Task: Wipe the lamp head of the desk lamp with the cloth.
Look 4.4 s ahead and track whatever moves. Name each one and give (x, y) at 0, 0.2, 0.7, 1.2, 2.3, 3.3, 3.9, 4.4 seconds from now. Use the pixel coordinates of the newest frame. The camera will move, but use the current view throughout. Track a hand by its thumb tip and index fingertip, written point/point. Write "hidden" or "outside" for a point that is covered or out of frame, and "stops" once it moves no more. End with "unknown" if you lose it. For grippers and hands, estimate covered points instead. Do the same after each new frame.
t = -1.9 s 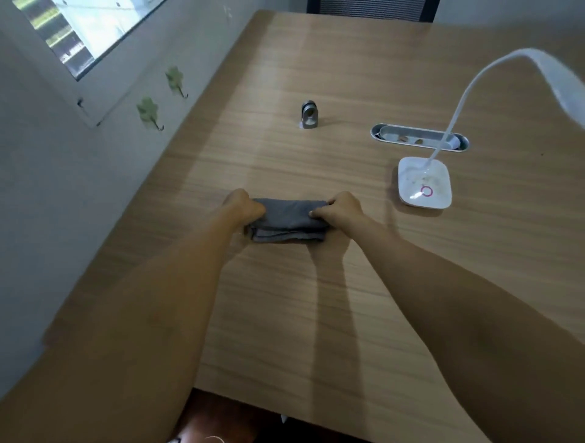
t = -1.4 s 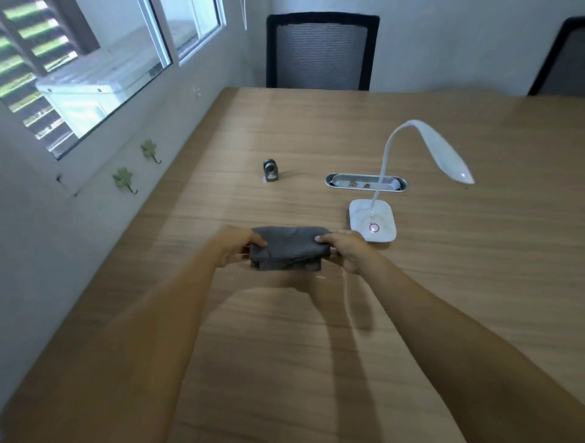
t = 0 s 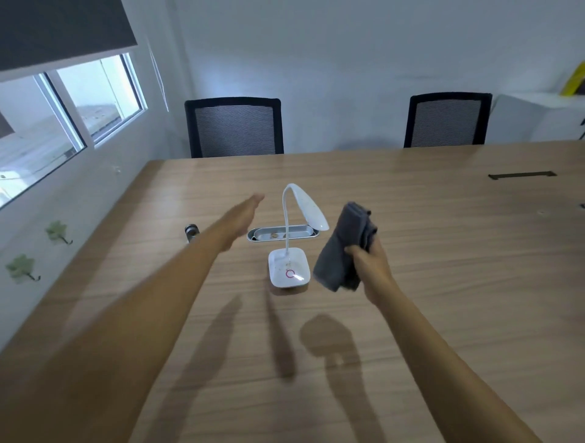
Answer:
gray cloth: (344, 247) (345, 204) (354, 225) (338, 211) (349, 213) (334, 251) stops
left hand: (259, 192)/(265, 195) (276, 162)/(296, 174) (284, 168)/(303, 183) (297, 177)/(303, 184) (300, 192)/(303, 185) (294, 195)/(297, 185) stops
right hand: (349, 250)/(351, 228) (354, 206)/(340, 185) (368, 221)/(354, 213) (359, 212)/(339, 198) (372, 213)/(348, 200) (362, 242)/(330, 240) (359, 233)/(328, 232) (351, 235)/(325, 231)

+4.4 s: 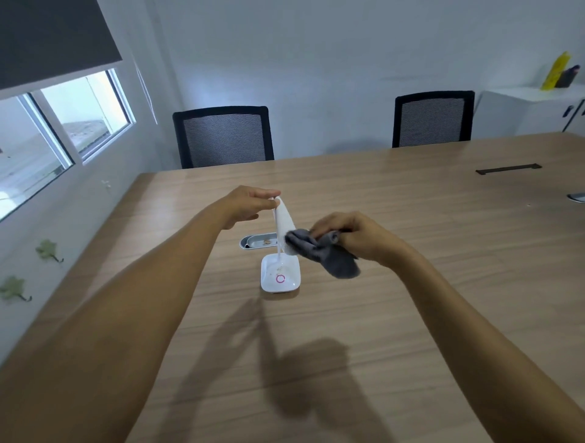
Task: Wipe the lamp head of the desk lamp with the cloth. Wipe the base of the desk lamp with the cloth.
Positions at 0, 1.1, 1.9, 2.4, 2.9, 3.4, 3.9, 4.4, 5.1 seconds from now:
gray cloth: (322, 251) (289, 259) (267, 277) (260, 280) (278, 275) (271, 284) (281, 280) (281, 270) (311, 283)
right hand: (338, 238)/(312, 236) (310, 258)/(304, 256) (277, 283)/(268, 283) (270, 282)/(268, 279) (250, 290)/(257, 287) (276, 287)/(267, 286) (294, 279)/(282, 278) (281, 257)/(286, 256) (299, 256)/(304, 257)

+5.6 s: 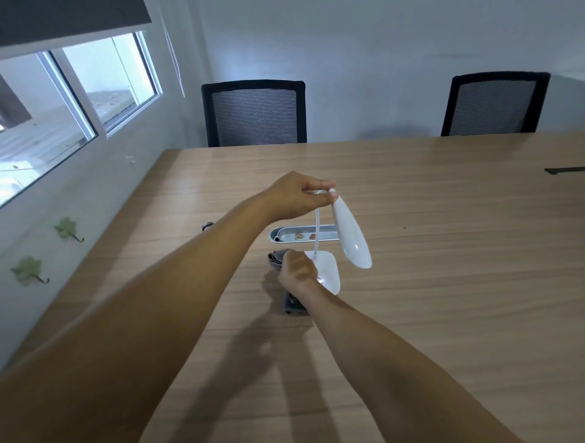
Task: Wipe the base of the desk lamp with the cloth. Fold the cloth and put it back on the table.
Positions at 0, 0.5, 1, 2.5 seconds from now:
gray cloth: (289, 285) (294, 274) (310, 273) (137, 374)
left hand: (338, 194)/(338, 185) (338, 192)/(339, 184) (291, 209)/(285, 201) (121, 400)/(107, 416)
right hand: (289, 267)/(288, 266) (292, 257)/(300, 255) (308, 267)/(314, 258) (164, 347)/(164, 346)

